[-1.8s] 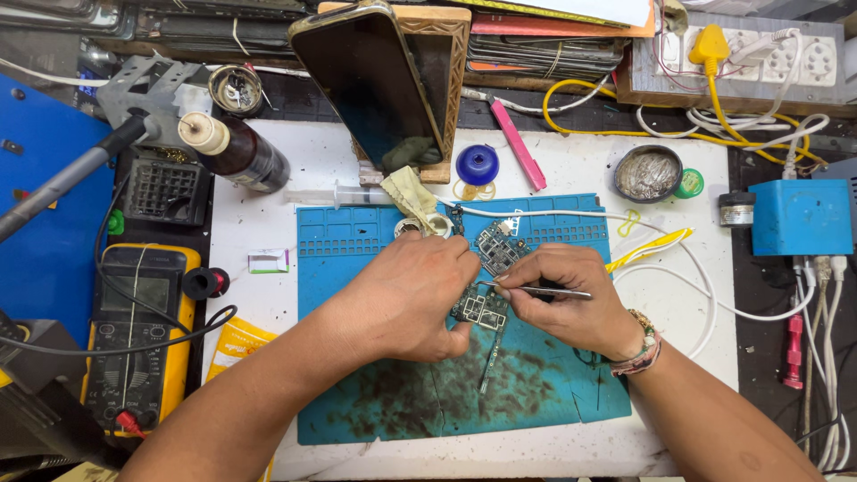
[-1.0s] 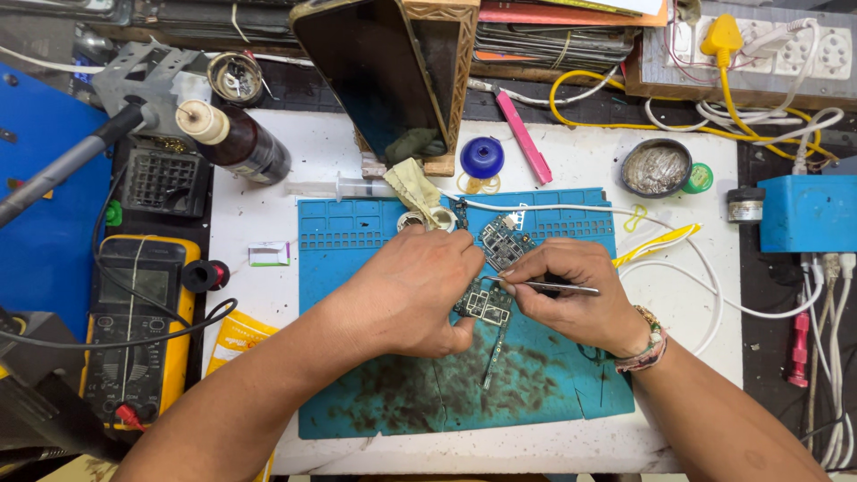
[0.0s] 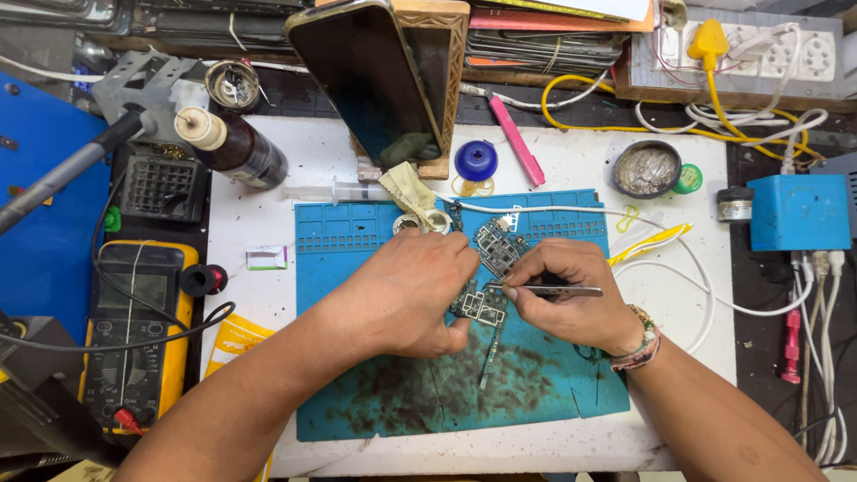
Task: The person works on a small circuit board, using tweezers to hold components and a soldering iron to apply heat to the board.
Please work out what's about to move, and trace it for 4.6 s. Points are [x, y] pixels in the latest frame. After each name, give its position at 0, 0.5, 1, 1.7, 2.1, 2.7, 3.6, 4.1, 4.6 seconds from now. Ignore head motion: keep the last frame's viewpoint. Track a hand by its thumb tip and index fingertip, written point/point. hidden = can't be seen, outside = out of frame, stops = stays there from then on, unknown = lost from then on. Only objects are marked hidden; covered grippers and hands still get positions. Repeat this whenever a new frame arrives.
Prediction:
metal tweezers: [545, 288] [592, 260] [705, 186] [588, 222] [583, 230] [580, 235] [613, 223] [599, 220] [597, 220]
flux syringe: [349, 191] [349, 191] [349, 191] [349, 191] [363, 194] [380, 197] [454, 205] [479, 221] [478, 221]
pale yellow cloth: [408, 191] [408, 191] [408, 191] [408, 191] [408, 191] [408, 191] [592, 161] [569, 178] [569, 178]
left hand: [461, 327]/[456, 278] [450, 323]/[470, 280] [461, 333]/[462, 272] [462, 247]/[453, 238] [391, 187]/[396, 167] [364, 218]/[358, 192] [455, 224]/[450, 188] [468, 241]/[474, 204] [467, 243]/[473, 207]
right hand: [513, 291]/[515, 284] [558, 250]/[560, 244] [683, 155]/[671, 154] [564, 210]/[574, 189] [558, 216]/[570, 199] [554, 222]/[564, 207] [588, 207]/[592, 193] [581, 220]/[573, 201] [583, 220]/[572, 206]

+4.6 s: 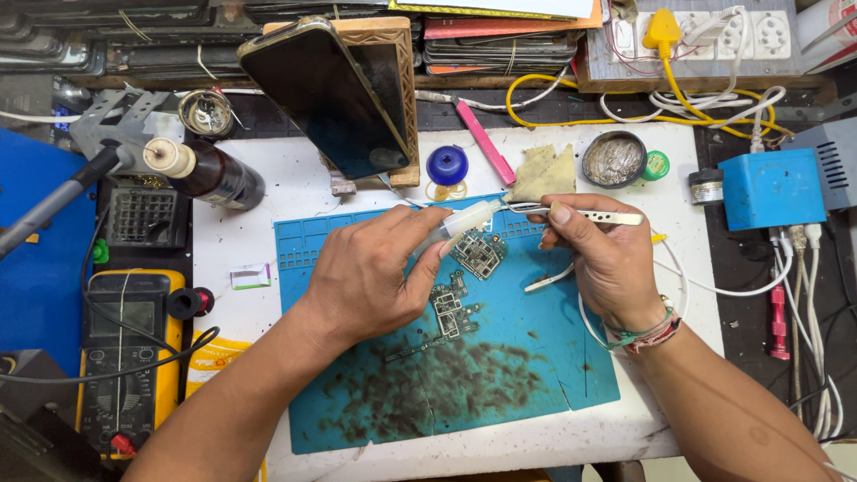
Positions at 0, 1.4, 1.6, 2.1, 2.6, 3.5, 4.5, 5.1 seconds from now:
metal tweezers: [573, 213] [557, 243] [528, 273] [525, 278] [524, 280] [524, 283] [562, 227] [562, 227]
flux syringe: [453, 225] [410, 215] [431, 224] [408, 240] stops
left hand: [441, 247]/[444, 212] [410, 231]/[401, 202] [431, 271]/[419, 240] [449, 345]/[431, 299] stops
right hand: [559, 214]/[548, 201] [523, 250]/[517, 244] [502, 284]/[500, 278] [498, 289]/[499, 284] [498, 291]/[498, 286] [501, 297]/[497, 289] outside outside

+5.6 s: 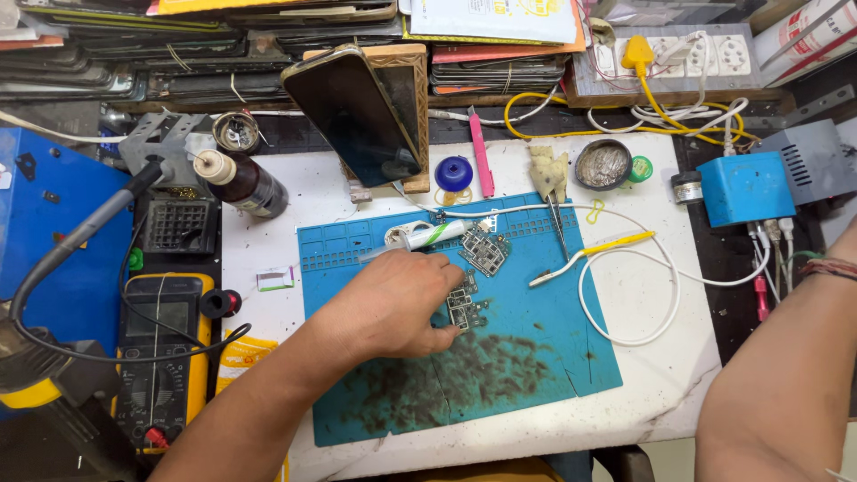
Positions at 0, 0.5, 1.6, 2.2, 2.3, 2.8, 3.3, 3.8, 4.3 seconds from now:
small circuit board with long strip: [462, 305] [452, 309] stops
green soldering iron: hidden [732, 162] [584, 302] [559, 312] stops
left hand: [453, 334]/[443, 292] [440, 337]/[440, 293] [435, 342]/[439, 293] stops
right hand: outside/[856, 178] [757, 192]/[748, 176] [545, 293]/[551, 291] [521, 309]/[527, 303] stops

